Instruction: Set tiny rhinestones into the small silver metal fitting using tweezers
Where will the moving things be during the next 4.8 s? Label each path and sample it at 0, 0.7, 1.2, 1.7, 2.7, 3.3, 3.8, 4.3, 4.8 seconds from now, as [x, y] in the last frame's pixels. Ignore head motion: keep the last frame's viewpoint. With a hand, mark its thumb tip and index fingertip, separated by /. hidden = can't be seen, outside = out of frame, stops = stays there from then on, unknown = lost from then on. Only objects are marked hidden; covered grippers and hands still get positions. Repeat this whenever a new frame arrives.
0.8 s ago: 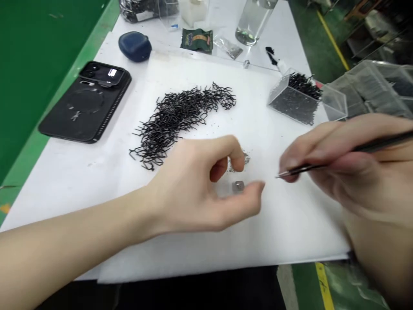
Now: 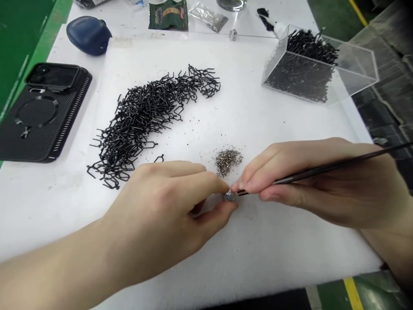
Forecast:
black tweezers: [328, 167] [327, 164] [330, 165] [328, 167] [323, 192] [334, 161] [323, 168] stops
small silver metal fitting: [230, 196] [229, 196] [228, 196] [228, 196] [223, 173] [228, 198] stops
left hand: [223, 192]/[220, 202] [221, 192]/[220, 202] [222, 193]/[220, 202] [224, 192]/[221, 202] [221, 173]/[215, 177] [222, 196]/[223, 204] [223, 192]/[226, 203] [224, 196]/[226, 203] [223, 196]/[227, 203]
right hand: [249, 199]/[249, 201] [249, 196]/[250, 202] [250, 198]/[249, 206] [249, 201]/[250, 207] [241, 218]/[245, 228] [251, 199]/[253, 201] [249, 199]/[251, 200] [250, 200]/[254, 205] [248, 202]/[253, 209]

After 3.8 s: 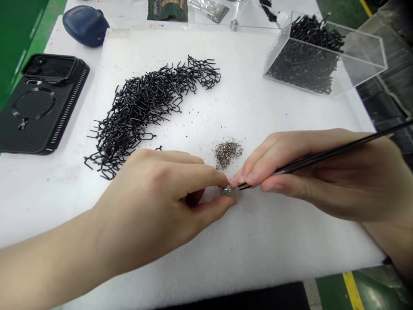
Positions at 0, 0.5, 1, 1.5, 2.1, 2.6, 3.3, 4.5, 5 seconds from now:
black tweezers: [326, 155] [325, 157] [326, 157] [324, 157] [325, 154] [333, 138] [334, 126] [320, 158] hidden
right hand: [248, 190]/[250, 190] [249, 191]/[252, 195] [247, 193]/[251, 199] [248, 195]/[253, 199] [246, 191]/[251, 196] [252, 169]/[259, 171] [254, 160]/[259, 165] [247, 190]/[254, 199] [278, 134]/[283, 140]

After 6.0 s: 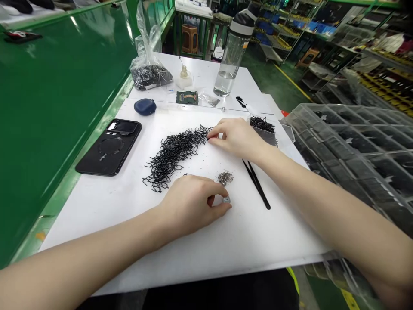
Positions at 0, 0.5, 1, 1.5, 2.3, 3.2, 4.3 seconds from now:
small silver metal fitting: [226, 200] [226, 200] [227, 196] [225, 189] [224, 171] stops
small black forked piece: hidden [219, 131] [227, 142] [240, 157] [247, 157] [238, 163] [235, 167]
left hand: [221, 202]/[224, 201] [220, 202]/[225, 201] [225, 199]/[229, 197] [225, 193]/[228, 190] [231, 177]/[228, 163] [232, 175]/[226, 165] [236, 178]/[227, 165]
right hand: [211, 139]/[207, 141] [219, 135]/[217, 133] [232, 148]/[230, 148] [236, 161]/[244, 154] [241, 151]/[248, 158] [239, 167]/[239, 164] [237, 171]/[243, 156]

